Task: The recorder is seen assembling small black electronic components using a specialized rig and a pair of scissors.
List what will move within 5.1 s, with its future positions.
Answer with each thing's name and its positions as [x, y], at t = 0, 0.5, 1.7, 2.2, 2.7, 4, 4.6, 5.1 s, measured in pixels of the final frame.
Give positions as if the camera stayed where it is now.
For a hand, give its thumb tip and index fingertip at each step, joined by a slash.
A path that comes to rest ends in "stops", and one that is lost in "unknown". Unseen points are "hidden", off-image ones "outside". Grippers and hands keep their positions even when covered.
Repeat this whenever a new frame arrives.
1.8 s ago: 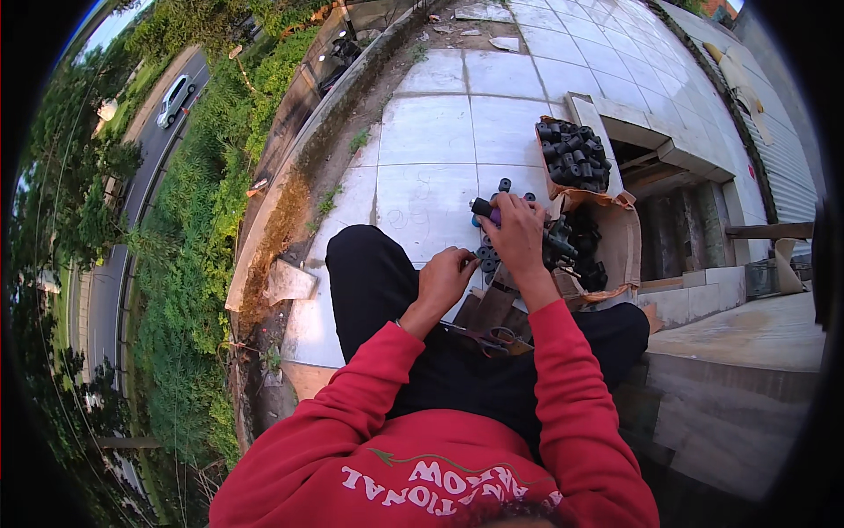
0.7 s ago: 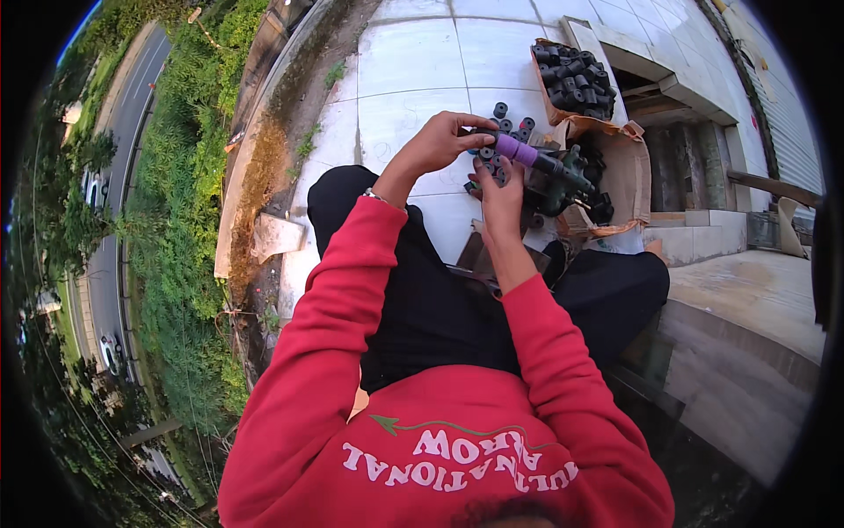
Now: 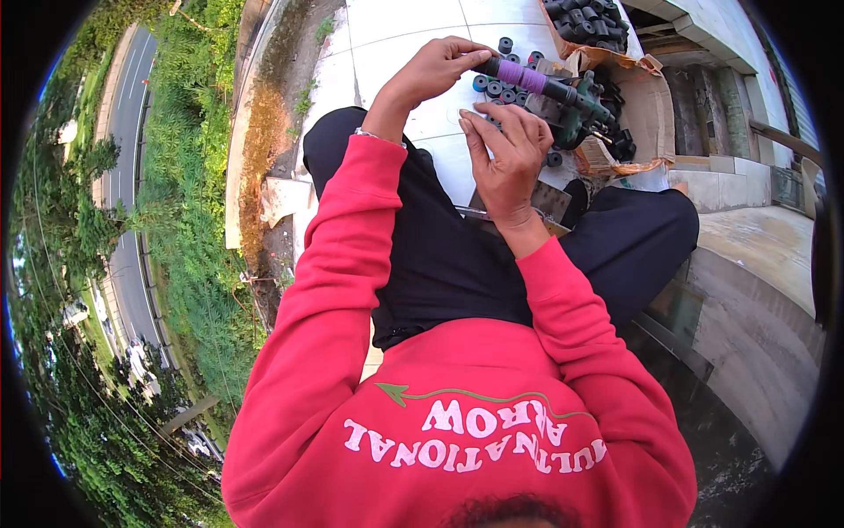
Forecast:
scissors with red and grey handles: [480, 215] [480, 215] [480, 215] [480, 215] [480, 215] [502, 223] [531, 212] [548, 130]
left hand: [491, 56]/[499, 53] [494, 56]/[488, 67] [498, 54]/[496, 69] [501, 55]/[494, 69] [488, 52]/[499, 61] [440, 80]/[440, 61] [491, 102]/[489, 93] [485, 100]/[485, 95]
right hand: [470, 124]/[472, 117] [477, 130]/[476, 123] [475, 95]/[473, 94] [460, 110]/[470, 112] [468, 129]/[473, 123] [531, 236]/[522, 218] [557, 235]/[552, 209] [568, 151]/[569, 139]

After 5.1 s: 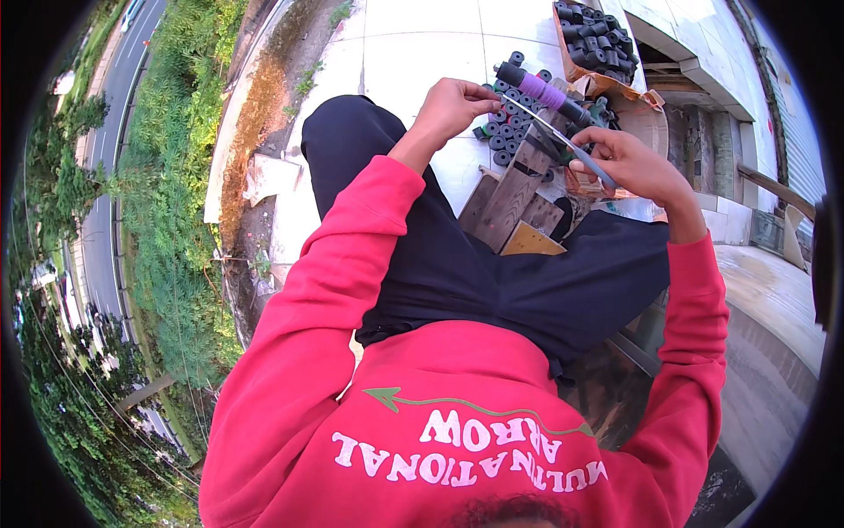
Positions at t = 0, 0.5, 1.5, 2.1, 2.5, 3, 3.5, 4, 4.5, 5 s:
scissors with red and grey handles: [567, 144] [568, 141] [565, 134] [541, 132] [540, 130] [540, 137] [563, 92] [564, 91] [565, 88] [569, 82]
left hand: [495, 107]/[495, 102] [498, 110]/[497, 104] [494, 112]/[492, 106] [485, 82]/[483, 78] [482, 89]/[482, 85] [467, 97]/[467, 83] [509, 80]/[499, 64] stops
right hand: [574, 167]/[573, 156] [574, 162]/[574, 151] [572, 157]/[573, 144] [544, 152]/[544, 148] [540, 148]/[544, 145] [549, 158]/[553, 152] [589, 120]/[587, 94] [587, 112]/[583, 87] [592, 108]/[588, 84] [597, 101]/[583, 72]

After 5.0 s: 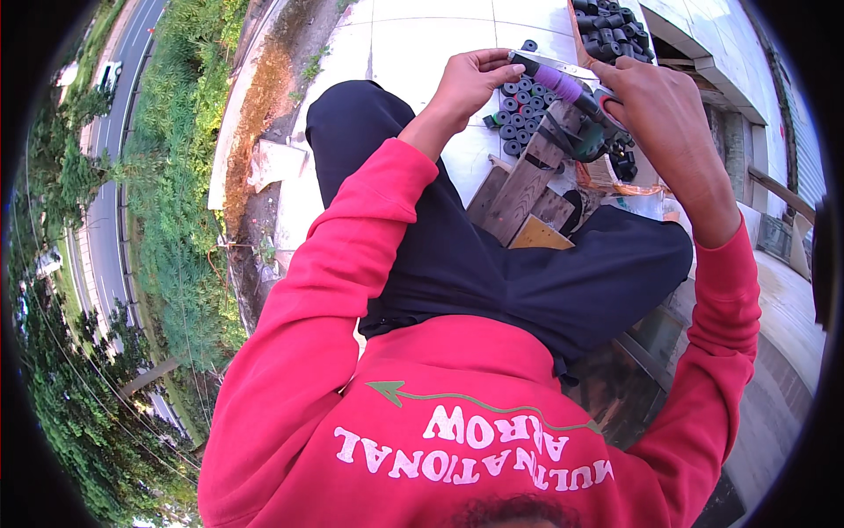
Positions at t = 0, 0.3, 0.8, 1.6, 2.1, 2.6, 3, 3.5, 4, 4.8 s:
scissors with red and grey handles: [585, 75] [588, 71] [504, 200] [517, 223] stops
stack of black and purple thread spools: [535, 70] [536, 72] [533, 69] [519, 70] [513, 71] [514, 72] [512, 70] [504, 69] [492, 75] [493, 72]
left hand: [522, 68]/[511, 55] [522, 70]/[512, 56] [501, 49]/[495, 45] [491, 52]/[494, 53] [489, 51]/[489, 57] [491, 51]/[488, 60] [486, 50]/[484, 54] [482, 47]/[481, 58] [466, 51]/[468, 54] [462, 45]/[465, 54]
right hand: [613, 97]/[600, 65] [616, 95]/[613, 73] [530, 227]/[527, 201] [584, 109]/[592, 90] [561, 104]/[568, 91] stops

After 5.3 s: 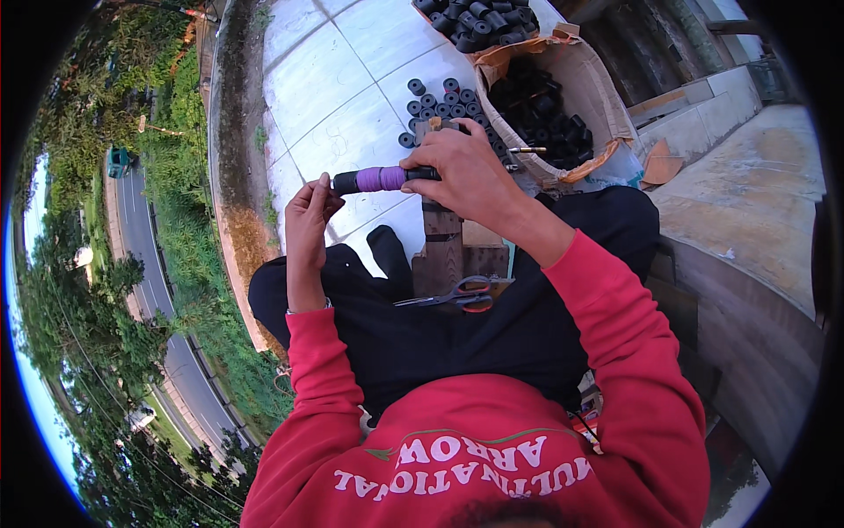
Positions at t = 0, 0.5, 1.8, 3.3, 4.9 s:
stack of black and purple thread spools: [357, 181] [355, 181] [353, 184] [375, 171] [381, 155]
left hand: [322, 178]/[335, 183] [320, 178]/[332, 181] [319, 181]/[328, 177] [344, 162]/[352, 184] [336, 141]/[355, 140]
right hand: [412, 188]/[411, 167] [410, 187]/[411, 166] [408, 189]/[410, 168] [421, 184]/[420, 162] [414, 174]/[416, 146]

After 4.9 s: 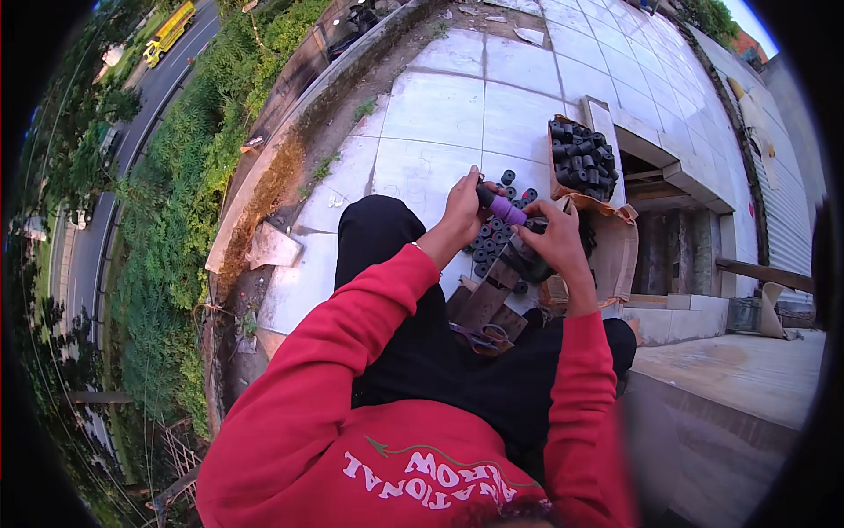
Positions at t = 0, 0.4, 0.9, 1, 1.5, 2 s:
stack of black and purple thread spools: [492, 202] [444, 179] [421, 180] [434, 198] [546, 344] [582, 367]
purple thread spool: [516, 218] [467, 188] [493, 218] [535, 250] [584, 402] [490, 416]
left hand: [474, 167]/[483, 178] [413, 150]/[426, 156] [401, 146]/[409, 156] [423, 160]/[427, 171] [575, 296]/[573, 313] [612, 336]/[608, 349]
right hand: [515, 230]/[527, 214] [469, 201]/[479, 185] [488, 237]/[502, 212] [532, 272]/[544, 245] [577, 409]/[576, 395] [478, 415]/[485, 416]

